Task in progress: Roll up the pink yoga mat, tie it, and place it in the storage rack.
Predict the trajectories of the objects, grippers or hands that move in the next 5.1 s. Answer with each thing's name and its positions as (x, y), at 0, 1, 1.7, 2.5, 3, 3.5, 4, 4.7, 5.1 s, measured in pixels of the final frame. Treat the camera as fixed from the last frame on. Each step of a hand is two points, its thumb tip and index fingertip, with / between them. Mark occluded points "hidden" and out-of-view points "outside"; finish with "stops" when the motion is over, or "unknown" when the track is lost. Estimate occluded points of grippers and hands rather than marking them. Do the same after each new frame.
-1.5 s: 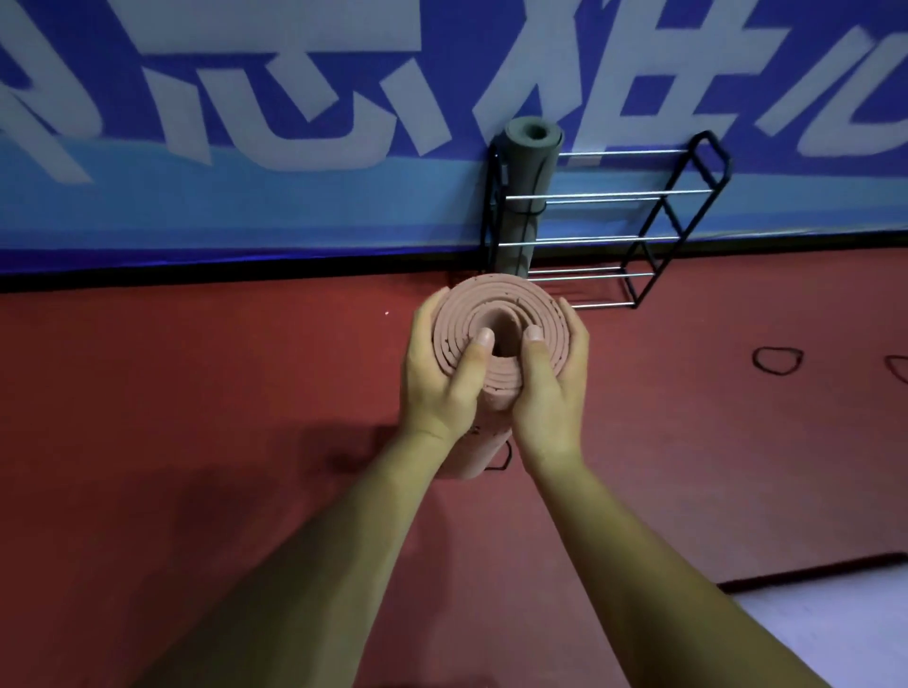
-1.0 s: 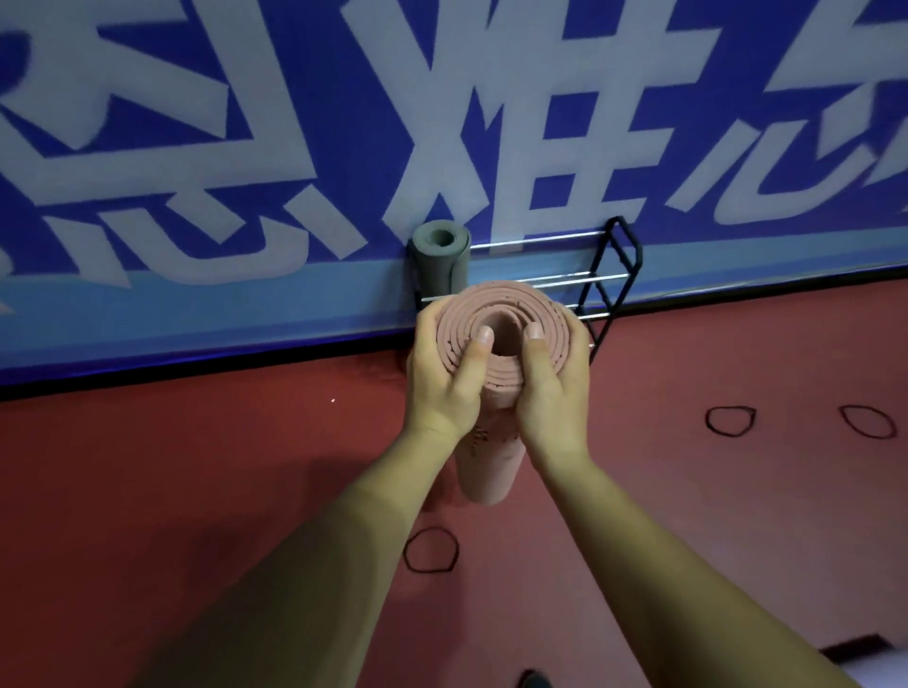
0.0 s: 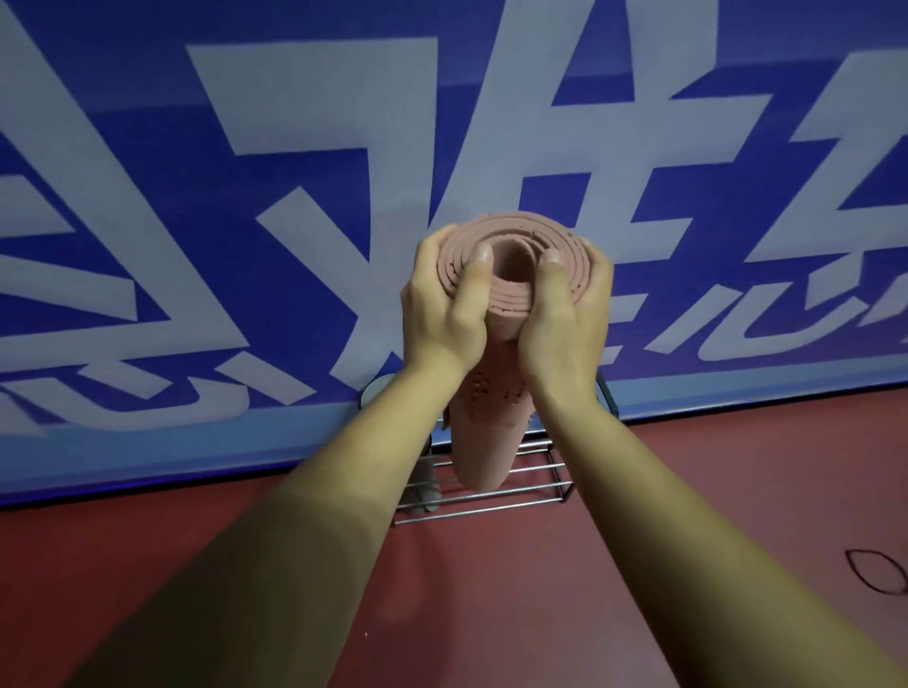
rolled pink yoga mat: (502, 340) (447, 548) (502, 555) (470, 584) (470, 584) (468, 590) (465, 593) (462, 594) (465, 582)
left hand: (480, 250)/(463, 232) (397, 481)/(379, 416) (452, 491)/(425, 425) (459, 566)/(434, 529) (452, 554)/(442, 536) (440, 561)/(433, 538) (442, 567)/(424, 546) (445, 565)/(433, 545) (450, 557)/(433, 534)
right hand: (552, 254)/(562, 239) (494, 472)/(516, 432) (560, 477)/(566, 427) (494, 557)/(501, 534) (491, 557)/(502, 531) (486, 566)/(499, 539) (484, 568)/(504, 541) (480, 567)/(496, 539) (476, 556)/(487, 528)

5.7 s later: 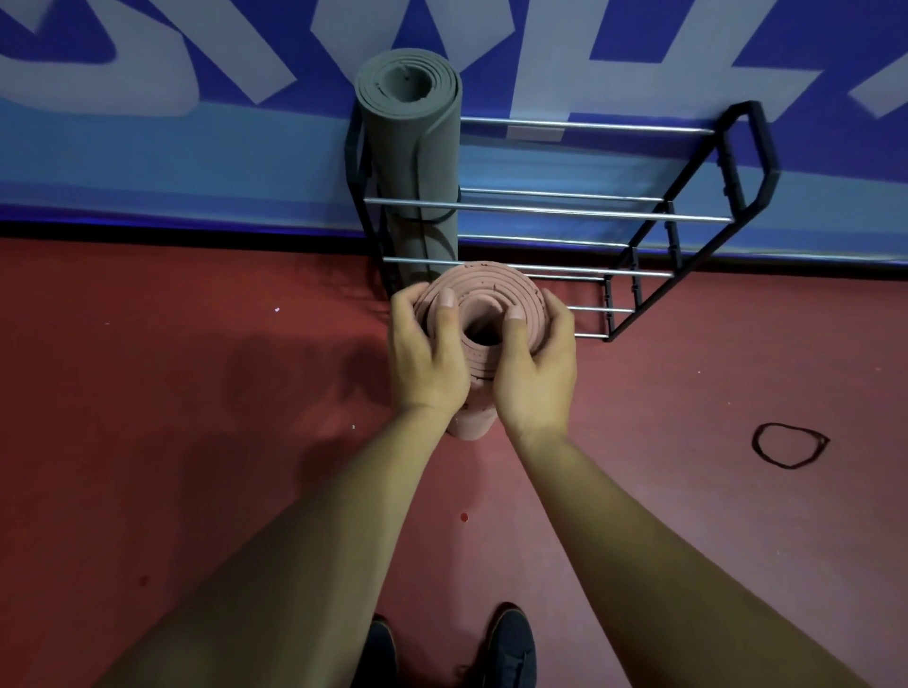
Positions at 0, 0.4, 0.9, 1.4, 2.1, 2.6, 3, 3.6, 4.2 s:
rolled pink yoga mat: (480, 349) (480, 345) (481, 337) (493, 335) (498, 336) (489, 339) (496, 336) stops
left hand: (441, 293)/(433, 291) (435, 294)/(438, 286) (428, 283)/(440, 275) (439, 293)/(450, 291) (463, 283)/(454, 270) (459, 292)/(446, 289) (470, 293)/(446, 292) (462, 299)/(437, 277) (456, 306)/(424, 274)
right hand: (517, 311)/(540, 288) (515, 300)/(541, 274) (507, 305)/(544, 261) (526, 298)/(578, 281) (519, 316)/(582, 284) (515, 303)/(554, 276) (536, 295)/(556, 283) (530, 312)/(575, 293) (534, 328)/(579, 295)

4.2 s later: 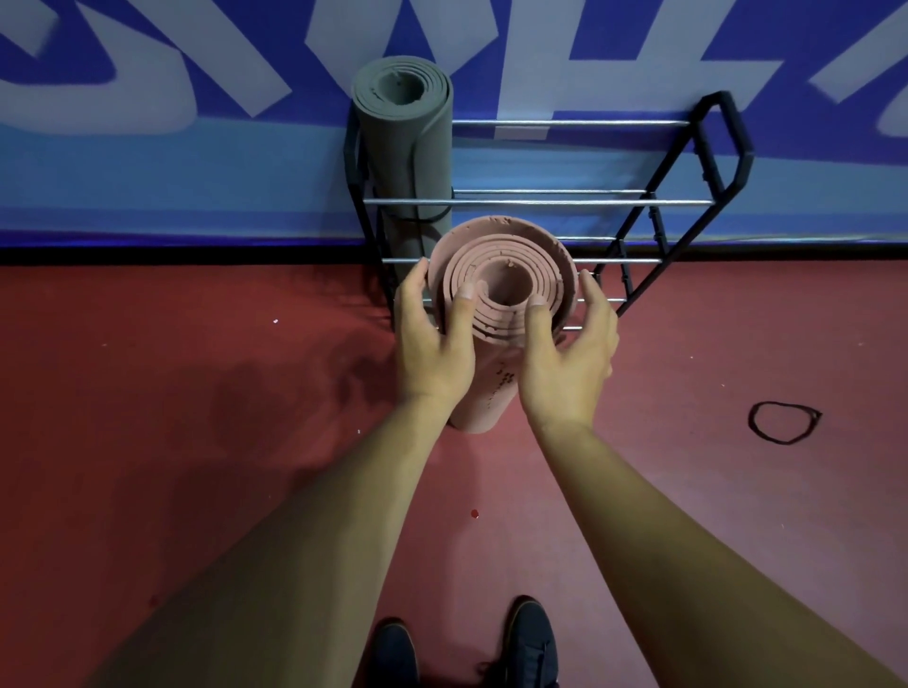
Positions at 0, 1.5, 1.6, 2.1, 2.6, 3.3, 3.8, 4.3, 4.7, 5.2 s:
rolled pink yoga mat: (498, 319) (469, 392) (469, 392) (469, 392) (469, 392) (488, 327) (486, 335) (487, 336) (487, 339) (488, 325)
black elastic loop: hidden (370, 526) (371, 526) (365, 489) (476, 346) (522, 306) (516, 297) (520, 295) (521, 312) (513, 291)
left hand: (467, 283)/(432, 259) (356, 517)/(337, 512) (356, 512)/(340, 511) (335, 462)/(331, 469) (437, 301)/(422, 316) (491, 265)/(482, 282) (496, 242)/(486, 245) (525, 251)/(508, 234) (540, 263)/(502, 220) (532, 259)/(506, 234)
right hand: (542, 299)/(580, 268) (381, 513)/(392, 502) (384, 510)/(395, 501) (385, 460)/(389, 458) (520, 331)/(519, 336) (575, 260)/(568, 277) (560, 236)/(551, 253) (565, 244)/(554, 255) (580, 269)/(573, 257) (567, 239)/(545, 240)

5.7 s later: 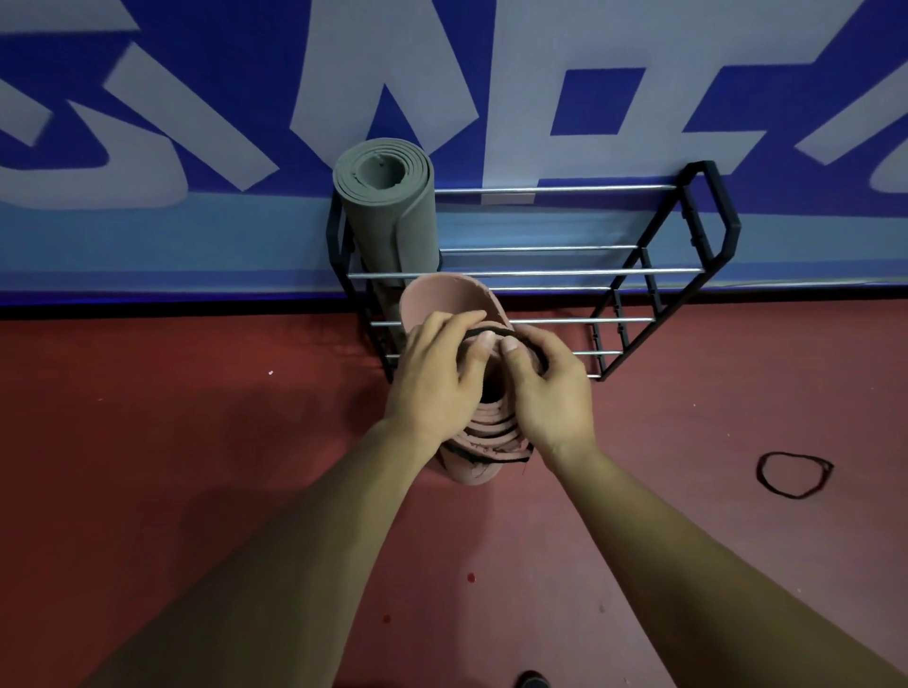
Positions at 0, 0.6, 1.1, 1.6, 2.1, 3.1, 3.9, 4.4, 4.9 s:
rolled pink yoga mat: (482, 389) (483, 396) (483, 406) (498, 401) (491, 402) (486, 406) (490, 404) (487, 403) (483, 400)
black elastic loop: (492, 394) (486, 404) (481, 402) (501, 400) (499, 395) (496, 389) (500, 392) (480, 393) (461, 394)
left hand: (483, 335)/(483, 317) (455, 337)/(443, 288) (496, 367)/(487, 299) (487, 363)/(468, 340) (460, 325)/(460, 349) (469, 312)/(461, 348) (469, 306)/(465, 343) (463, 345)/(460, 347) (427, 337)/(438, 341)
right hand: (512, 341)/(507, 328) (495, 367)/(508, 343) (496, 368)/(503, 340) (516, 347)/(539, 325) (542, 326)/(538, 348) (519, 317)/(532, 346) (521, 336)/(528, 361) (505, 337)/(524, 338) (494, 334)/(519, 331)

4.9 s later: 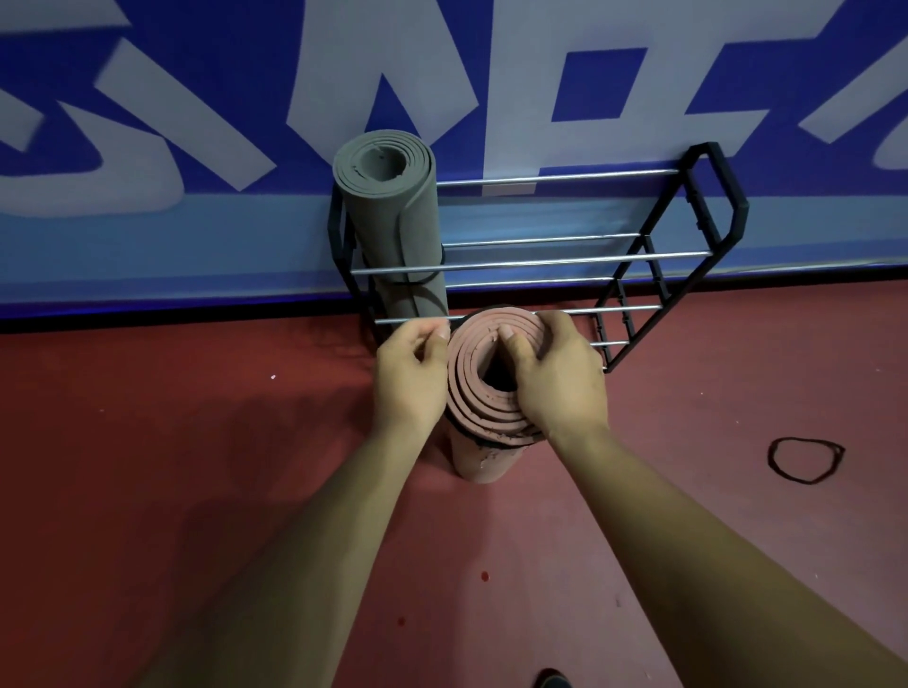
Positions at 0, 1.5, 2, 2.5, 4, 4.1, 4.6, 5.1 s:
rolled pink yoga mat: (492, 394) (500, 391) (505, 397) (511, 404) (507, 474) stops
black elastic loop: (475, 386) (503, 442) (508, 438) (518, 448) (515, 432) stops
left hand: (438, 329)/(450, 332) (496, 331)/(481, 326) (501, 378)/(453, 329) (482, 380)/(445, 339) (520, 461)/(455, 350) (512, 450)/(465, 366) (510, 463)/(469, 388) (516, 463)/(472, 379)
right hand: (507, 323)/(531, 319) (505, 333)/(523, 321) (511, 363)/(559, 311) (487, 455)/(578, 347) (516, 450)/(549, 379) (509, 456)/(532, 386) (505, 473)/(549, 396) (512, 464)/(553, 397)

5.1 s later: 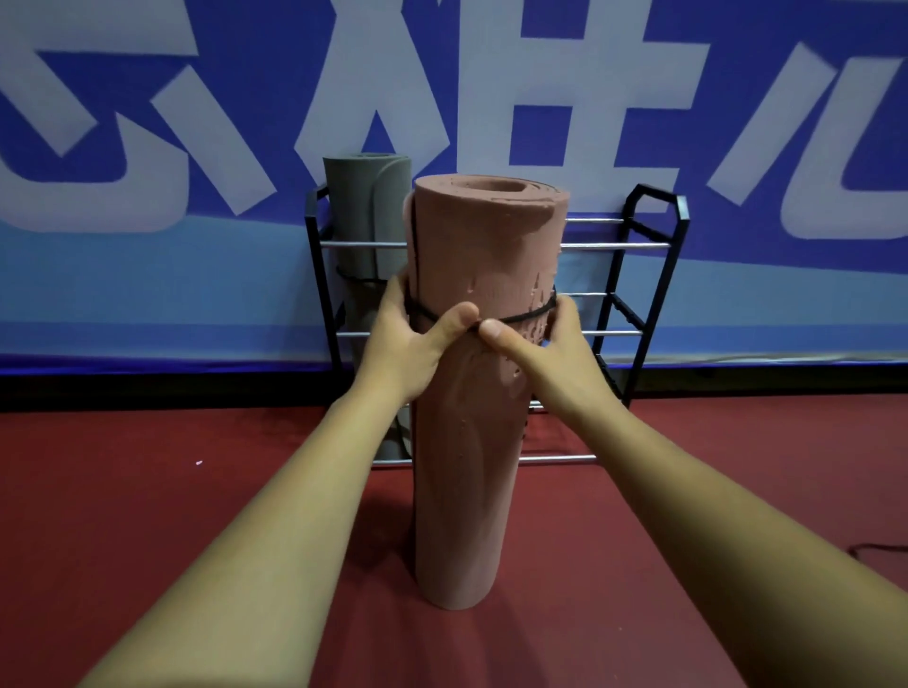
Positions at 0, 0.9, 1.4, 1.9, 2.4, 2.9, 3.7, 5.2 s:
rolled pink yoga mat: (474, 392) (471, 389) (479, 388) (475, 388) (477, 387) (471, 383) (472, 381) (460, 376)
black elastic loop: (481, 321) (478, 349) (484, 367) (477, 381) (480, 394) (472, 407) (469, 422) (464, 419)
left hand: (482, 310)/(432, 272) (469, 362)/(424, 301) (469, 365)/(415, 301) (483, 372)/(427, 319) (481, 386)/(421, 332) (471, 390)/(415, 340) (467, 418)/(423, 367) (470, 333)/(404, 317)
right hand: (477, 325)/(526, 287) (485, 350)/(531, 303) (481, 368)/(535, 300) (477, 376)/(516, 316) (476, 378)/(521, 314) (466, 410)/(507, 343) (471, 421)/(495, 384) (480, 321)/(496, 320)

